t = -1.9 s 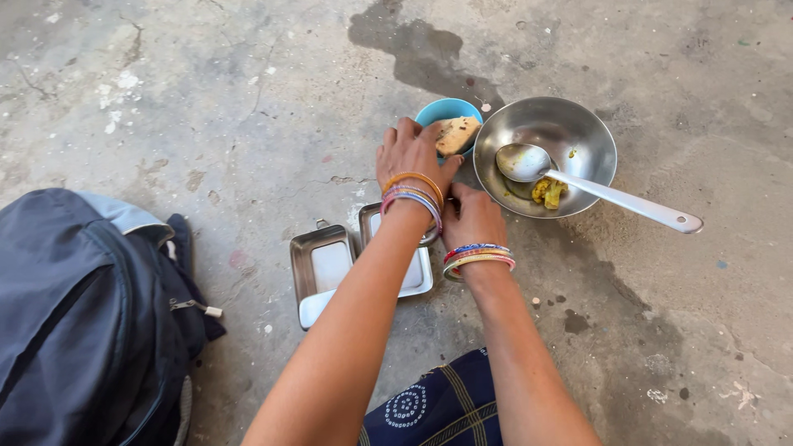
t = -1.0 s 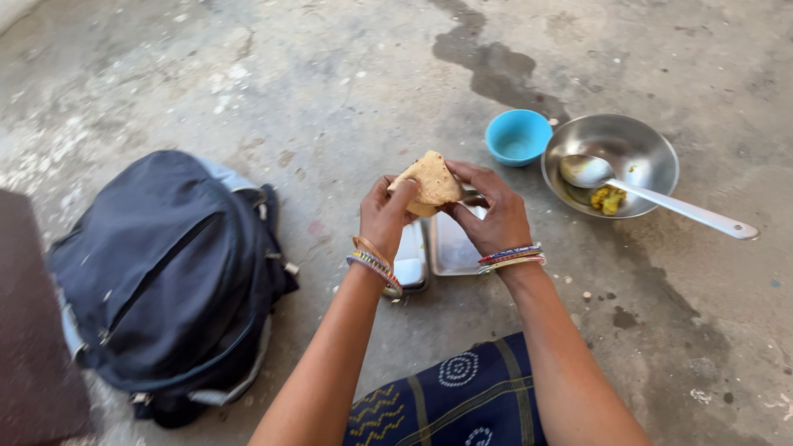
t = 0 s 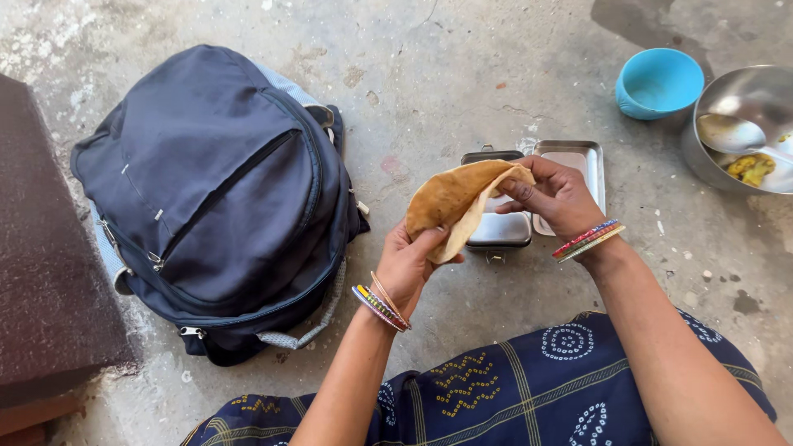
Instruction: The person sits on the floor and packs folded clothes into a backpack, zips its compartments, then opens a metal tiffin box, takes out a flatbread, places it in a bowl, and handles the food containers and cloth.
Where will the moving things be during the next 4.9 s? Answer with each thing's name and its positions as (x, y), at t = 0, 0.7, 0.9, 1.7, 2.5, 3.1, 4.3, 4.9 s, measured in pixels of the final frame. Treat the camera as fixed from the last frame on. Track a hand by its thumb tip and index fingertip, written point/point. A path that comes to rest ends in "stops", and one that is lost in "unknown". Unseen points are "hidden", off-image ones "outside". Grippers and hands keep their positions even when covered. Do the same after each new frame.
folded flatbread: (461, 202) (467, 199) (462, 193) (469, 214) (481, 224) (471, 215) (484, 172) (483, 185)
left hand: (444, 227)/(454, 211) (454, 230)/(452, 208) (444, 228)/(445, 222) (442, 226)/(419, 200) (458, 235)/(448, 219) (453, 233)/(456, 220) (482, 181)/(458, 158) (483, 196)/(464, 149)
right hand: (508, 182)/(497, 178) (494, 216)/(478, 167) (497, 219)/(479, 181) (497, 207)/(493, 164) (500, 206)/(498, 192) (483, 218)/(469, 204) (512, 168)/(515, 148) (505, 180)/(503, 165)

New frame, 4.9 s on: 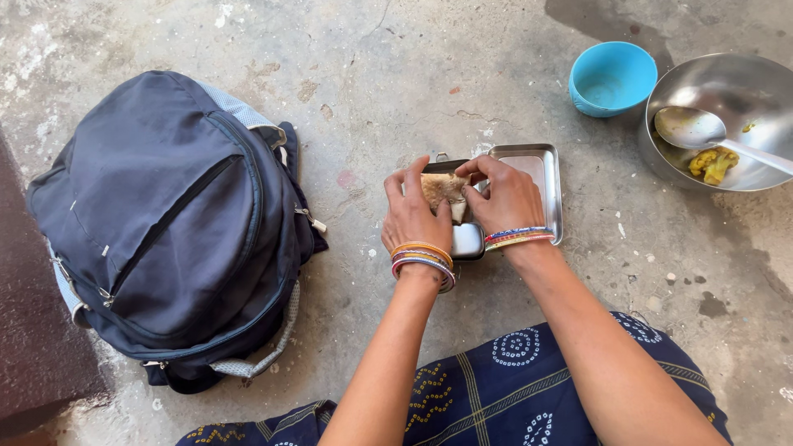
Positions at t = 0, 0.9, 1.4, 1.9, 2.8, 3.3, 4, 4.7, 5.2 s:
steel tiffin box base: (452, 212) (452, 212) (448, 210) (434, 205) (433, 215) (433, 215) (437, 205) (430, 217) (444, 221)
steel tiffin lid: (525, 195) (520, 196) (532, 183) (512, 226) (437, 176) (434, 196) (436, 195) (425, 169) (441, 171)
left hand: (444, 205)/(421, 159) (445, 199)/(453, 186) (446, 210)/(449, 202) (462, 206)/(458, 197) (426, 183)/(415, 173) (431, 215)/(396, 201) (419, 201)/(391, 186) (413, 189)/(389, 159) (436, 194)/(421, 156)
right hand: (466, 188)/(463, 172) (507, 178)/(517, 148) (551, 186)/(584, 130) (561, 188)/(553, 164) (457, 186)/(472, 151) (456, 202)/(473, 154) (457, 201)/(468, 152) (435, 201)/(451, 147) (441, 204)/(436, 152)

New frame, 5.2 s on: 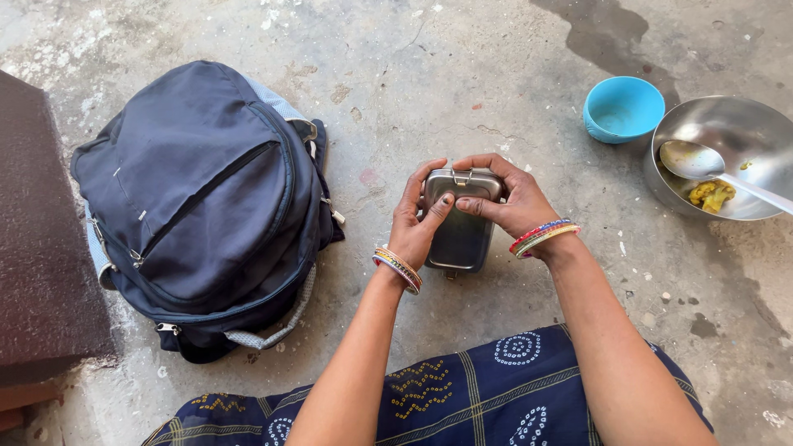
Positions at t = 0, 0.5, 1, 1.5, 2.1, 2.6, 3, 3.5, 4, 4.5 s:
steel tiffin box base: (460, 222) (460, 222) (465, 183) (461, 199) (481, 211) (499, 202) (499, 197) (493, 196) (482, 197) (489, 178)
steel tiffin lid: (462, 175) (460, 175) (464, 172) (461, 196) (480, 208) (498, 194) (499, 189) (493, 189) (482, 189) (490, 171)
left hand: (452, 199)/(442, 163) (450, 201)/(433, 164) (429, 192)/(398, 165) (442, 169)/(420, 141) (473, 163)/(467, 147) (505, 209)/(480, 168) (506, 235)/(494, 180) (515, 223)/(488, 170) (501, 228)/(454, 170) (491, 208)/(460, 150)
right hand: (456, 208)/(457, 160) (460, 200)/(450, 167) (495, 169)/(520, 149) (470, 183)/(486, 168) (480, 169)/(480, 144) (508, 169)/(520, 152) (508, 174)/(537, 148) (514, 217)/(529, 183) (503, 208)/(522, 183) (512, 194)/(514, 167)

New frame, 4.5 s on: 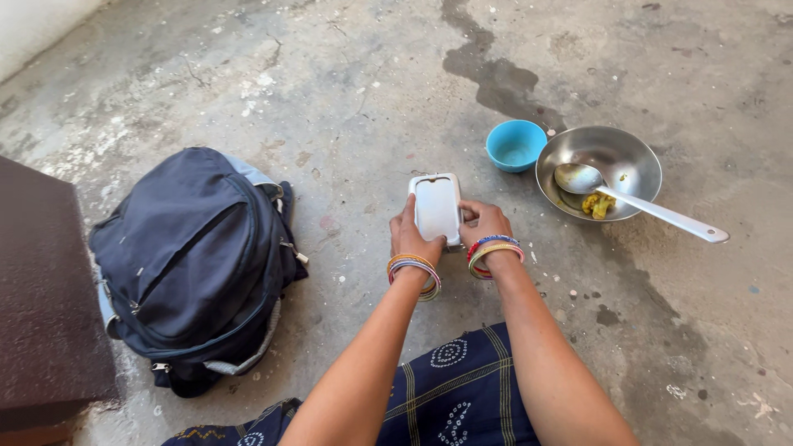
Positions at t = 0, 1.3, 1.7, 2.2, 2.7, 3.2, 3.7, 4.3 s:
steel tiffin box base: (436, 214) (429, 222) (442, 213) (469, 200) stops
steel tiffin lid: (436, 208) (430, 217) (441, 207) (468, 196) stops
small blue bowl: (515, 146) (504, 160) stops
navy blue backpack: (196, 269) (196, 269) (196, 269) (196, 269) (196, 269) (195, 265) (212, 256) (204, 258)
left hand: (442, 239)/(408, 194) (490, 201)/(490, 183) (461, 216)/(428, 187) (466, 232)/(442, 206) (388, 261)/(378, 221) (264, 306)/(270, 298) (228, 294)/(214, 269) (241, 310)/(230, 285)
right hand: (461, 226)/(460, 203) (502, 194)/(530, 166) (476, 211)/(501, 187) (484, 214)/(500, 192) (398, 242)/(390, 225) (281, 295)/(291, 296) (296, 275)/(287, 258) (284, 280)/(287, 280)

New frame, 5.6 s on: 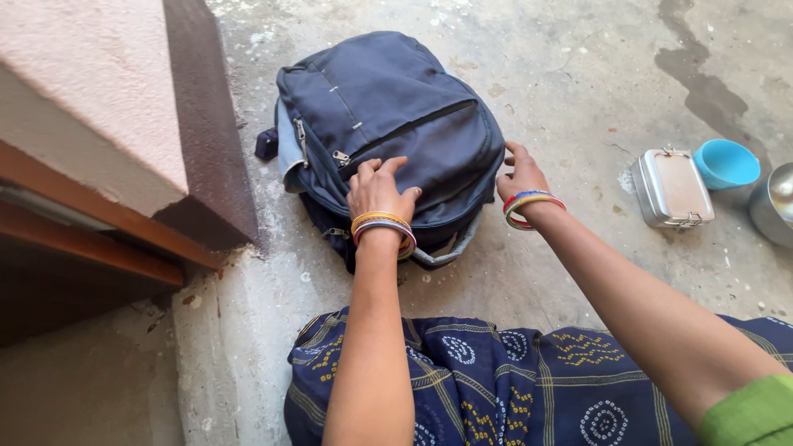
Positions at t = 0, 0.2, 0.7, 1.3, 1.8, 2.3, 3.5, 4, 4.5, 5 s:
left hand: (417, 192)/(403, 159) (444, 200)/(439, 172) (422, 193)/(411, 156) (404, 183)/(397, 163) (387, 180)/(343, 166) (382, 173)/(358, 159) (355, 164)/(358, 150) (354, 154)/(357, 152) (352, 149)/(353, 147) (363, 142)/(357, 154)
right hand: (500, 171)/(502, 132) (488, 166)/(491, 133) (483, 150)/(480, 141) (500, 147)/(497, 124) (490, 155)/(488, 127) (385, 139)/(371, 132) (346, 153)/(345, 150) (372, 158)/(370, 152) (368, 165)/(379, 170) (375, 171)/(375, 165)

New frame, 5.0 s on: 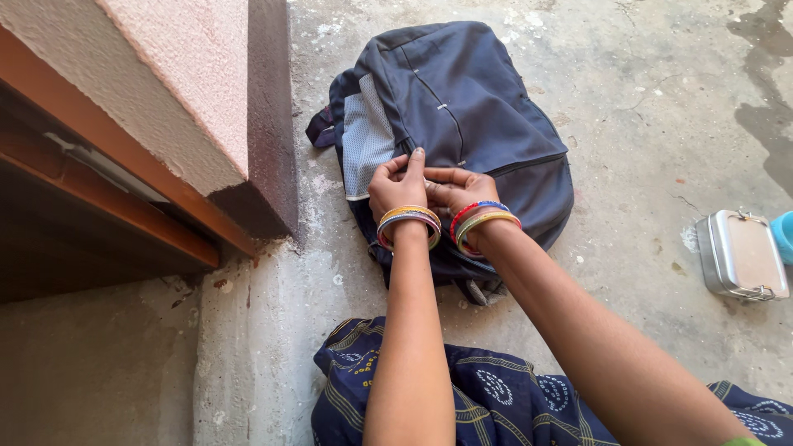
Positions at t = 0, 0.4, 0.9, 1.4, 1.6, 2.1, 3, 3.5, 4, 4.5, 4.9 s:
left hand: (418, 152)/(409, 162) (406, 149)/(399, 155) (431, 176)/(414, 183) (430, 191)/(411, 174) (421, 177)/(404, 162) (466, 219)/(454, 203) (501, 231)/(506, 211) (494, 238)/(492, 223) (494, 241)/(490, 226) (479, 158)/(475, 149) (438, 141)/(454, 125)
right hand: (424, 183)/(424, 176) (426, 199)/(427, 200) (451, 228)/(450, 232) (454, 238)/(455, 240) (472, 243)/(474, 247) (479, 245)/(480, 249) (532, 225)/(533, 227) (548, 209)/(561, 221) (550, 181)/(565, 189) (525, 212)/(508, 207) (489, 256)/(474, 243)

